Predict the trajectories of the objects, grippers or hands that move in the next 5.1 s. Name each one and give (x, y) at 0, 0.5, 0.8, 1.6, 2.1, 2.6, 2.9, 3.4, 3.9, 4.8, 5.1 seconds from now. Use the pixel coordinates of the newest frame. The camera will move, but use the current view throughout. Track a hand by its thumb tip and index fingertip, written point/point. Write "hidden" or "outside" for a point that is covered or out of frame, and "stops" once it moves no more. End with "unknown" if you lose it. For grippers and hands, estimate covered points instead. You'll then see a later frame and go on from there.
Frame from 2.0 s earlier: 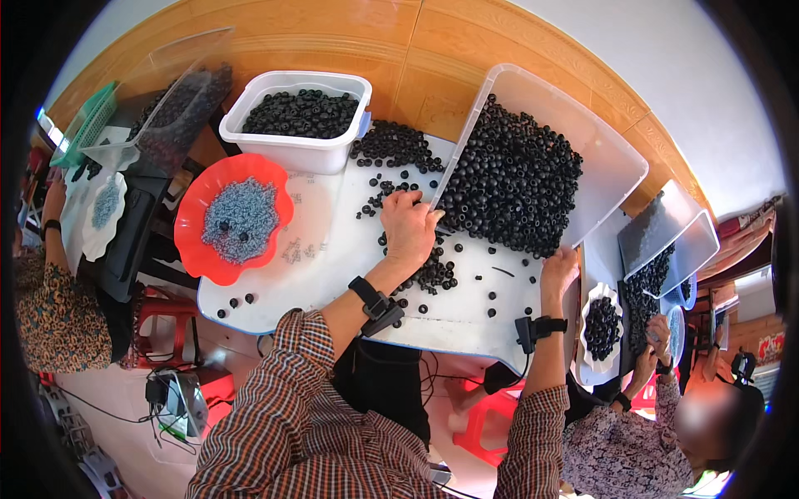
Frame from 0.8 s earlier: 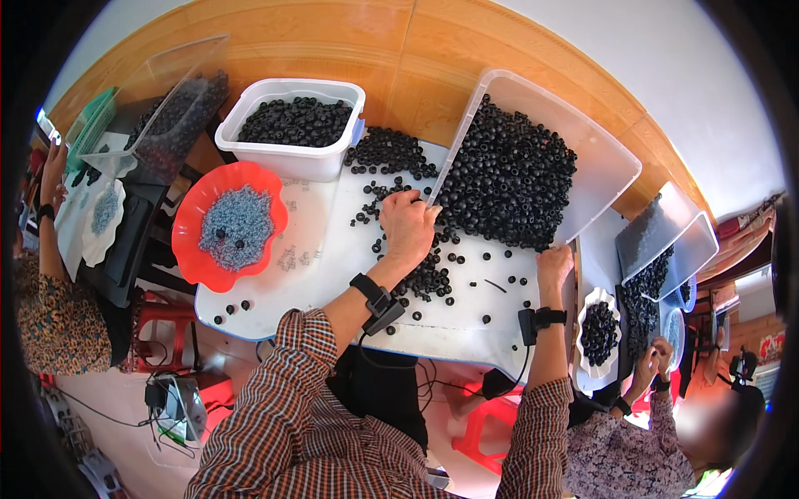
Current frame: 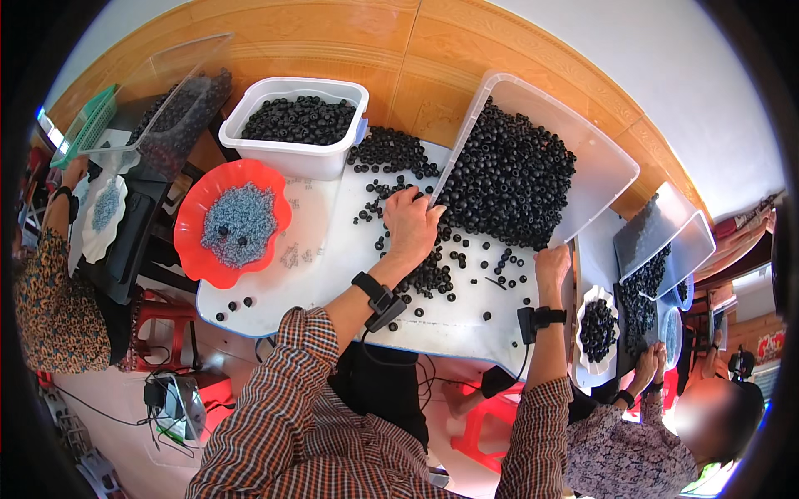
left hand: (439, 210)/(427, 202) (407, 198)/(405, 188) (373, 209)/(375, 199) (372, 315)/(374, 297) (385, 320)/(385, 315) (422, 221)/(414, 216) (435, 206)/(423, 205) (440, 198)/(429, 199) (434, 188)/(424, 190) (368, 264)/(367, 249) (414, 240)/(396, 205)
right hand: (548, 252)/(550, 251) (541, 255)/(546, 255) (545, 257)/(548, 252) (385, 321)/(417, 298) (397, 319)/(407, 309) (392, 320)/(400, 315) stops

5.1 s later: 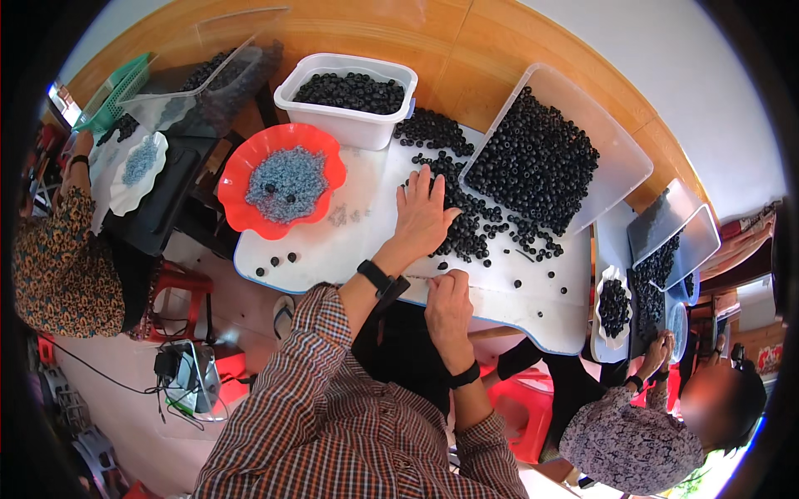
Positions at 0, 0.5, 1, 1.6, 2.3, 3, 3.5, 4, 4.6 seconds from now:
loose pile of black beads: (464, 222) (484, 224) (482, 219) (472, 228) (472, 228) (472, 228) (468, 227) (463, 225) (480, 231)
left hand: (454, 211)/(439, 177) (486, 231)/(478, 200) (494, 243)/(498, 224) (443, 232)/(446, 218) (452, 289)/(448, 270) (463, 299)/(462, 293) stops
right hand: (432, 283)/(439, 282) (434, 283)/(441, 278) (434, 282)/(442, 277) (437, 283)/(443, 278) (523, 282)/(527, 271) (504, 259)/(508, 248) (501, 240)/(498, 225) (479, 231)/(475, 212) (497, 245)/(498, 231)

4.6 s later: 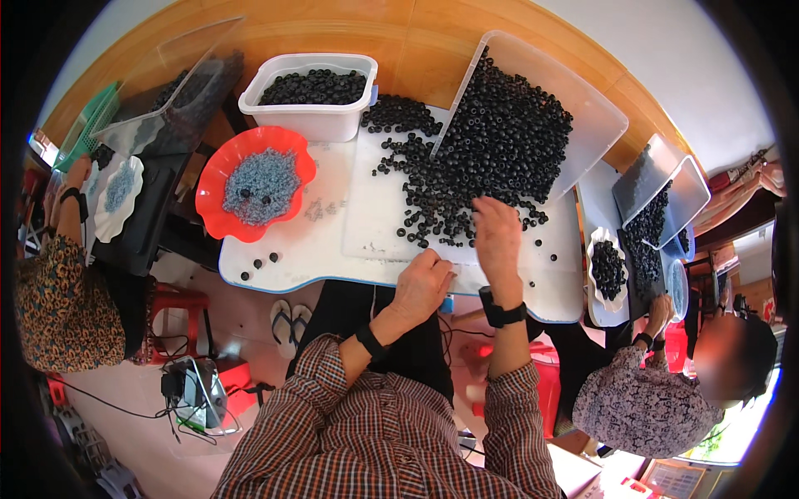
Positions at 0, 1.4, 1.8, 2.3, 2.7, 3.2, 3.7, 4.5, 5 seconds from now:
thin black stick: (509, 226) (509, 226) (509, 226) (509, 226) (509, 230) (518, 240) (522, 291) hidden hidden
left hand: (449, 276)/(449, 269) (468, 228)/(465, 221) (453, 282)/(451, 276) (423, 281)/(421, 276) (419, 284)/(418, 277) (417, 285)/(417, 278) (418, 287)/(417, 281) (417, 291)/(418, 280) (408, 275)/(406, 268)
right hand: (478, 218)/(477, 205) (533, 275)/(534, 269) (526, 241)/(523, 231) (524, 253)/(517, 228) (521, 237)/(518, 229) (527, 250)/(524, 246) (533, 298)/(530, 291) (527, 306)/(521, 292) (520, 303)/(518, 289)

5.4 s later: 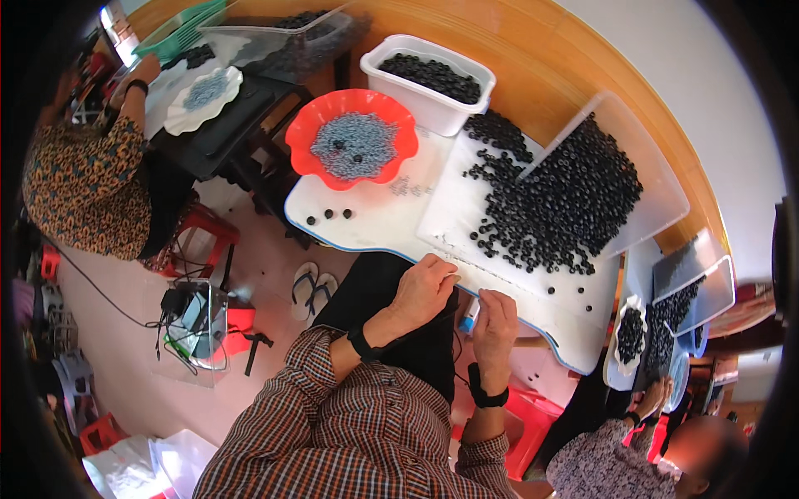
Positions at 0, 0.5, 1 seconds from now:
left hand: (452, 278)/(452, 270) (400, 216)/(400, 207) (359, 143)/(357, 140)
right hand: (487, 304)/(486, 292) (448, 273)/(445, 261) (417, 261)/(413, 249)

